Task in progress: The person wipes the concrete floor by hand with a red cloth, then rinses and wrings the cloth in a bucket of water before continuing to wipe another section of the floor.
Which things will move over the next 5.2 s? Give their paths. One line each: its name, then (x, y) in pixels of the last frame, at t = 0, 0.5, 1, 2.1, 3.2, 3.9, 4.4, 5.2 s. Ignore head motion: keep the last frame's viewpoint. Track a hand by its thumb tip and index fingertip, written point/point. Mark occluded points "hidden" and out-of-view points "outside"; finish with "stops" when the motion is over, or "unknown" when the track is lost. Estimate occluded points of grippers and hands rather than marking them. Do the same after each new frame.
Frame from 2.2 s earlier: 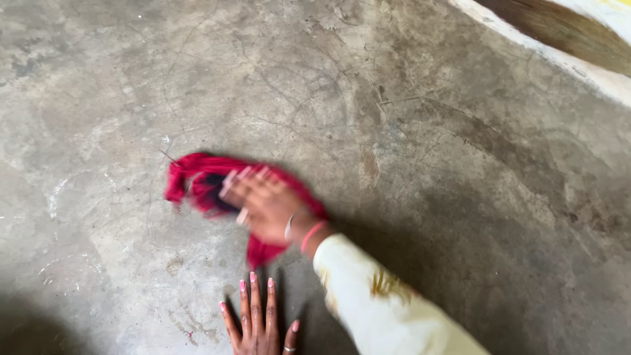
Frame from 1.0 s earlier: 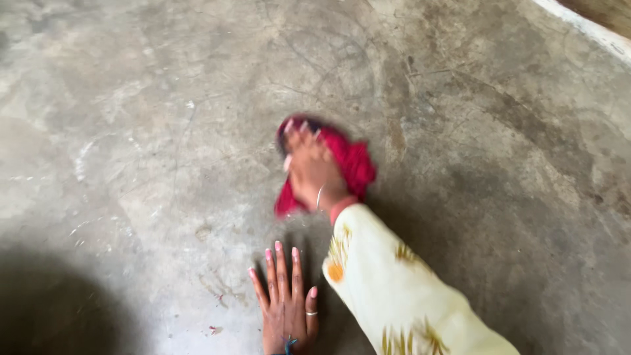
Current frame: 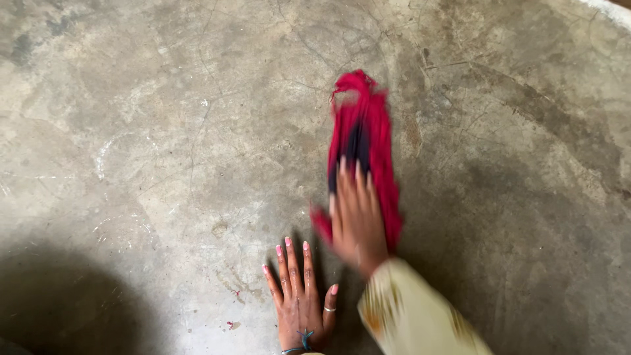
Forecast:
red cloth with dark patch: (360, 163) (350, 159) (606, 235) (528, 236) (414, 262) outside outside outside
left hand: (336, 283)/(302, 243) (331, 280)/(303, 242) (327, 276)/(305, 239) (329, 277)/(309, 240) (341, 286)/(308, 246) (429, 324)/(412, 277) outside/(503, 315) (490, 345)/(485, 303)
right hand: (335, 205)/(342, 174) (320, 170)/(323, 139) (595, 231)/(610, 214) (507, 246)/(543, 228) (415, 297)/(414, 266) outside outside outside

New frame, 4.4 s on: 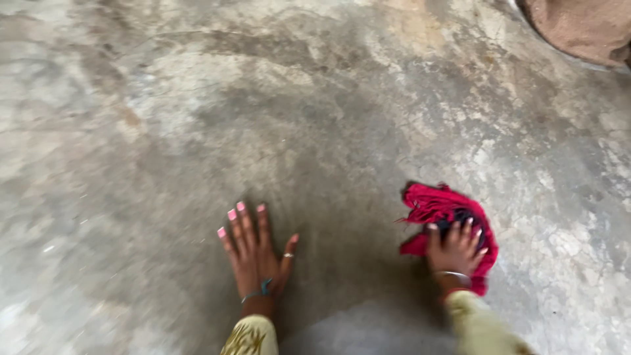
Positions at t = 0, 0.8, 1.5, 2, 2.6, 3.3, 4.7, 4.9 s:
red cloth with dark patch: (451, 227) (439, 144) (386, 106) (426, 182) (492, 235) (485, 204) (472, 178) (454, 126)
left hand: (292, 234)/(255, 204) (283, 231)/(258, 205) (277, 238)/(258, 214) (277, 232)/(258, 206) (283, 232)/(258, 206) (414, 167)/(387, 144) (414, 157)/(387, 139) (414, 159)/(386, 141)
right hand: (422, 226)/(448, 214) (410, 170)/(423, 148) (366, 112)/(365, 88) (381, 197)/(395, 176) (470, 244)/(498, 227) (458, 204)/(486, 195) (435, 194)/(439, 164) (430, 134)/(432, 108)

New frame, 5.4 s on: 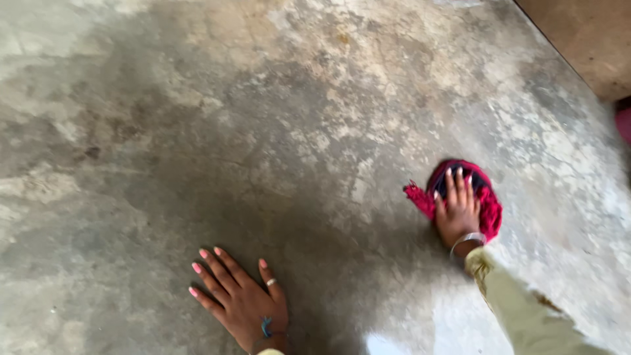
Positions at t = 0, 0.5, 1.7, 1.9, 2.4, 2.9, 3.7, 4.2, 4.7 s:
red cloth with dark patch: (460, 197) (415, 286) (464, 259) (448, 297) (450, 244) (533, 194) (543, 147) (425, 119) (558, 128)
left hand: (261, 259)/(215, 248) (264, 257)/(217, 246) (377, 337)/(366, 256) (376, 309)/(384, 247) (372, 234)/(367, 193) (415, 161)/(389, 135) (414, 158)/(391, 131) (410, 161)/(389, 133) (408, 162)/(386, 134)
right hand: (432, 197)/(446, 171) (394, 314)/(384, 273) (426, 303)/(446, 263) outside/(433, 321) (428, 271)/(426, 246) (528, 192)/(544, 186) (515, 151)/(534, 131) (411, 139)/(409, 106) (533, 121)/(555, 110)

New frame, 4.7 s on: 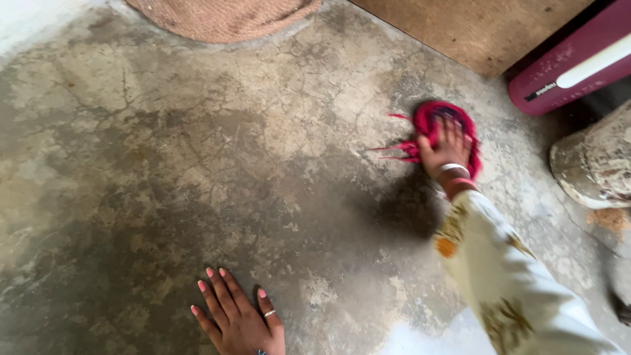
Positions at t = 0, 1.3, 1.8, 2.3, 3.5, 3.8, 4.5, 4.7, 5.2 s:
red cloth with dark patch: (443, 138) (476, 280) (514, 161) (365, 92) (501, 212) (513, 177) (400, 119) (307, 138) (474, 111)
left hand: (259, 290)/(218, 271) (370, 248)/(342, 215) (387, 223)/(356, 194) (387, 225)/(356, 196) (388, 223)/(358, 194) (389, 223)/(359, 194) (389, 224)/(359, 193) (387, 237)/(360, 199) (388, 223)/(359, 193)
right hand: (415, 139)/(434, 116) (450, 294)/(467, 259) (479, 149)/(508, 140) (350, 104)/(356, 78) (486, 220)/(501, 193) (478, 170)/(502, 155) (364, 132)/(375, 108) (286, 171)/(281, 141) (447, 112)/(459, 99)

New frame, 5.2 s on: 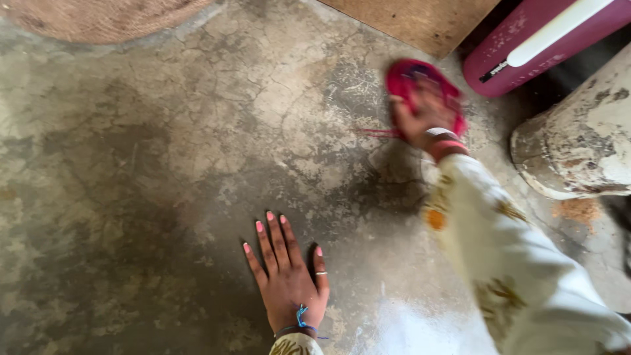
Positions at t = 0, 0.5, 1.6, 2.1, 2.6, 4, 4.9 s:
red cloth with dark patch: (424, 100) (446, 224) (485, 267) (516, 234) (559, 269) outside outside
left hand: (317, 248)/(279, 217) (314, 250)/(277, 218) (316, 248)/(279, 217) (316, 249)/(278, 218) (315, 246)/(279, 215) outside/(365, 330) outside
right hand: (393, 104)/(408, 85) (418, 233)/(425, 201) (457, 276)/(481, 251) (486, 243)/(515, 222) (525, 266)/(558, 251) outside outside

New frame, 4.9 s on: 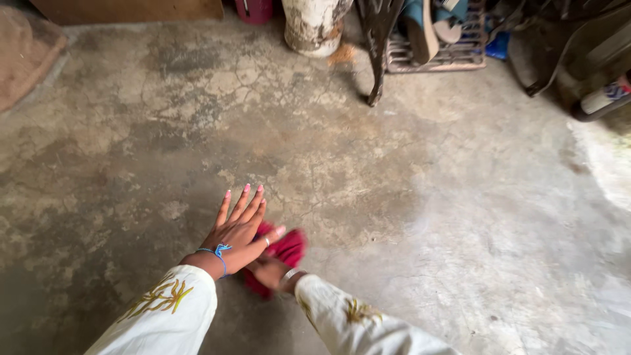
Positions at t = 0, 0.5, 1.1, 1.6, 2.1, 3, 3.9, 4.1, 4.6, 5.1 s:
red cloth with dark patch: (273, 258) (350, 163) (390, 175) (370, 153) (365, 143) (350, 174) (237, 271) outside outside hidden
left hand: (279, 232)/(262, 196) (300, 173)/(297, 156) (314, 199)/(291, 174) (353, 206)/(310, 176) (368, 206)/(314, 177) (356, 210)/(312, 173) (221, 278)/(199, 268) outside outside unknown
right hand: (248, 262)/(248, 247) (351, 163)/(350, 140) (403, 189)/(397, 161) (360, 164)/(362, 133) (374, 158)/(368, 130) (367, 200)/(352, 173) (224, 264)/(225, 267) outside outside unknown

